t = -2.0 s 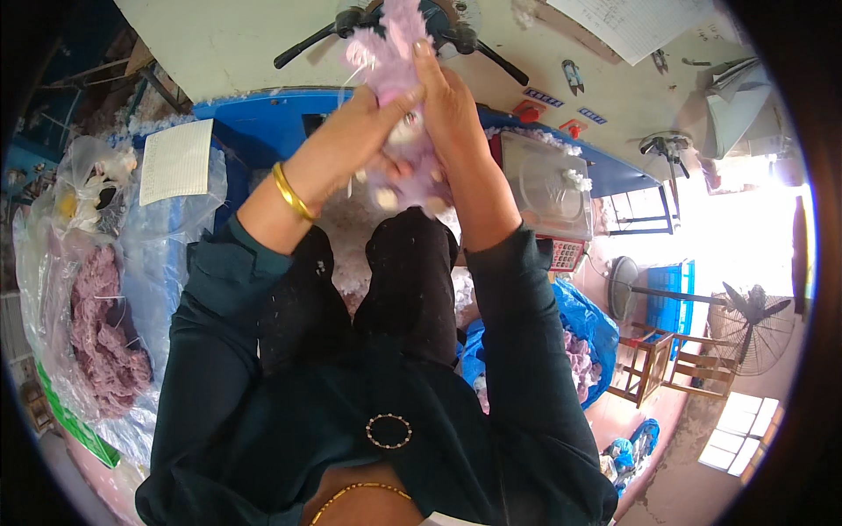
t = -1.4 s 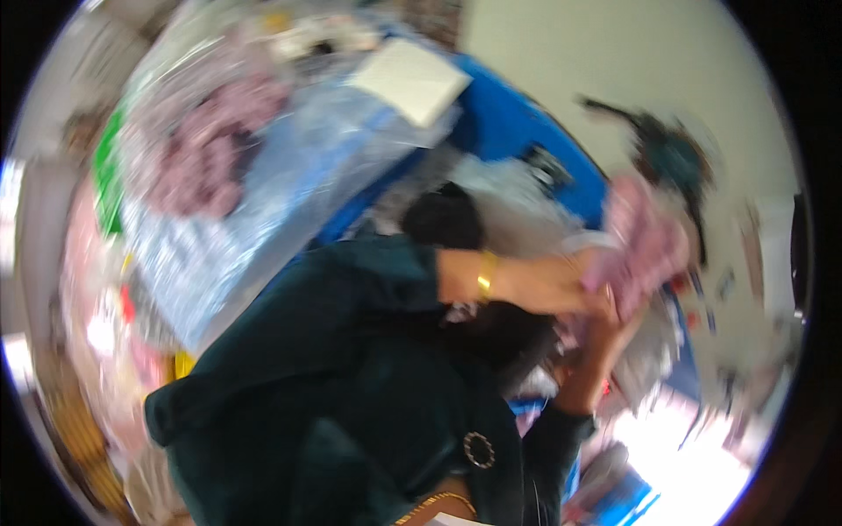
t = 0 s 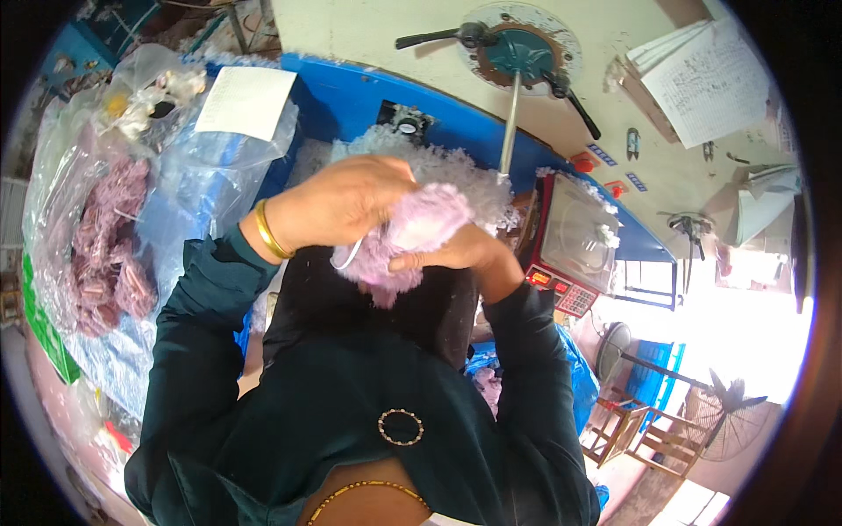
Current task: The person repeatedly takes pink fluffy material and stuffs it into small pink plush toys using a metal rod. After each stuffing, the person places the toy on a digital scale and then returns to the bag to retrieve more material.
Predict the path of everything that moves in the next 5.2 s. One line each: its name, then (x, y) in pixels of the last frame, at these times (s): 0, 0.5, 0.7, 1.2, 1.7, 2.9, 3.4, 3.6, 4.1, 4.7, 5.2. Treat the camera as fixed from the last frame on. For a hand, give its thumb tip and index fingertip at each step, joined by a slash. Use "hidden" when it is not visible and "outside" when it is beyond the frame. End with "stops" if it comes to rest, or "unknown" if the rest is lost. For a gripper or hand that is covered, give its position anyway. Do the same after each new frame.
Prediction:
pink plush bunny toy: (401, 239) (453, 212) (453, 218) (467, 231) (487, 157) (502, 143) (480, 171) (478, 184) (486, 138) (484, 140) (473, 160)
left hand: (398, 212)/(416, 202) (436, 218)/(444, 215) (437, 225)/(450, 209) (448, 208)/(453, 197) (473, 142)/(480, 137) (501, 171)/(487, 142) (470, 155)/(477, 151) (455, 164)/(462, 163) (484, 136)/(485, 140) (483, 140)/(479, 151) (493, 206)/(490, 192)
right hand: (394, 271)/(379, 225) (447, 245)/(441, 192) (454, 235)/(460, 201) (471, 250)/(463, 232) (495, 174)/(506, 165) (520, 94)/(525, 89) (540, 173)/(510, 181) (503, 195)/(483, 197) (494, 126)/(505, 131) (499, 103)/(508, 115) (496, 128)/(505, 143)

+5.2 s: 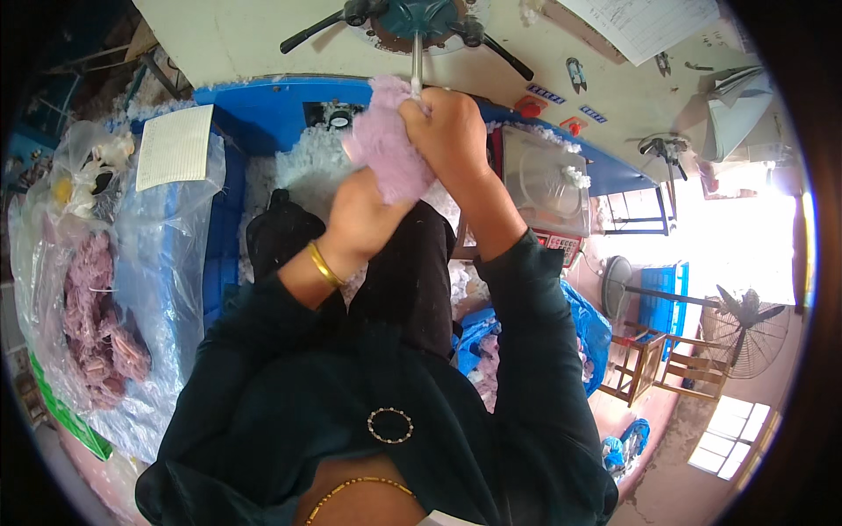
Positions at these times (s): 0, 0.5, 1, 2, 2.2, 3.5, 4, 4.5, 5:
pink plush bunny toy: (388, 142) (390, 103) (388, 133) (391, 95) (397, 142) (395, 117) (404, 97) (403, 162) (543, 190)
left hand: (421, 185)/(416, 170) (412, 109)/(404, 129) (386, 142)/(400, 158) (417, 151)/(420, 117) (377, 157)/(391, 134) (385, 121)/(398, 105) (403, 87)/(391, 84) (389, 191)/(396, 160) (386, 229)/(398, 230)
right hand: (405, 100)/(422, 112) (401, 70)/(417, 87) (403, 92)/(419, 106) (408, 94)/(429, 109) (416, 132)/(424, 144) (399, 105)/(432, 87) (411, 48)/(431, 64) (385, 223)/(418, 147) (552, 177)/(569, 180)

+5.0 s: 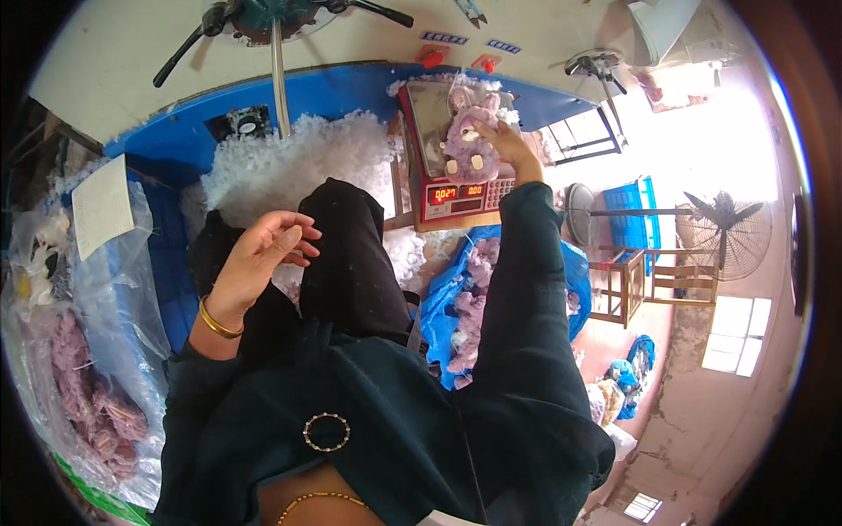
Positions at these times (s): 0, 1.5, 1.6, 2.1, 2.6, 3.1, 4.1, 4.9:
pink plush bunny toy: (471, 138) (318, 112) (317, 112) (482, 200) hidden hidden hidden hidden
pink plush bunny toy: (124, 417) hidden hidden (118, 435) (69, 350) (210, 250) (270, 184) (251, 116)
left hand: (294, 226)/(310, 223) (312, 151)/(284, 108) (315, 163)/(282, 118) (120, 371)/(114, 386) (100, 313)/(101, 304) (249, 273)/(239, 248) (284, 246)/(281, 199) (275, 114)/(273, 97)
right hand: (476, 122)/(498, 121) (302, 151)/(306, 109) (309, 154)/(310, 121) (467, 213)/(470, 187) (240, 267)/(225, 235) (246, 280)/(231, 249) (306, 236)/(286, 202) (298, 130)/(307, 103)

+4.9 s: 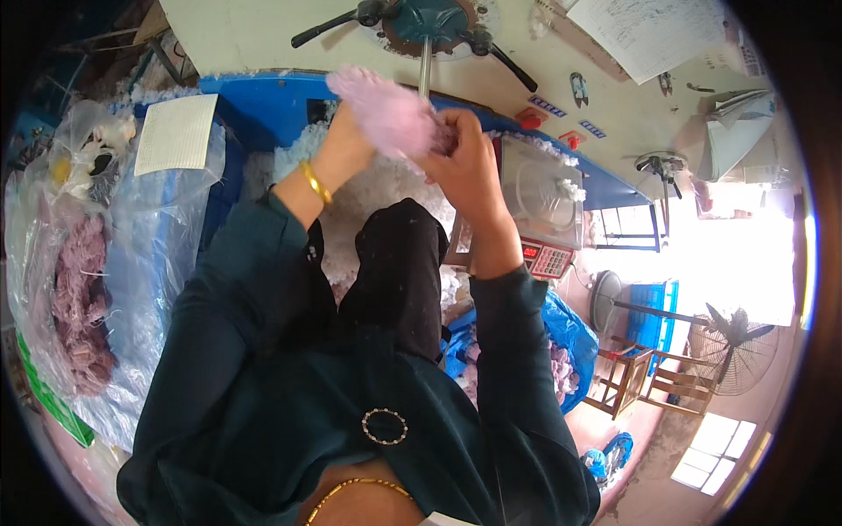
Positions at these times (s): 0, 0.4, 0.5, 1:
pink plush bunny toy: (392, 118) (408, 119) (414, 129) (442, 109)
left hand: (398, 123)/(401, 107) (401, 89)/(412, 97) (396, 109)/(407, 112) (416, 166)/(400, 135)
right hand: (419, 148)/(433, 127) (429, 55)/(443, 56) (426, 71)/(439, 65) (426, 86)/(442, 75)

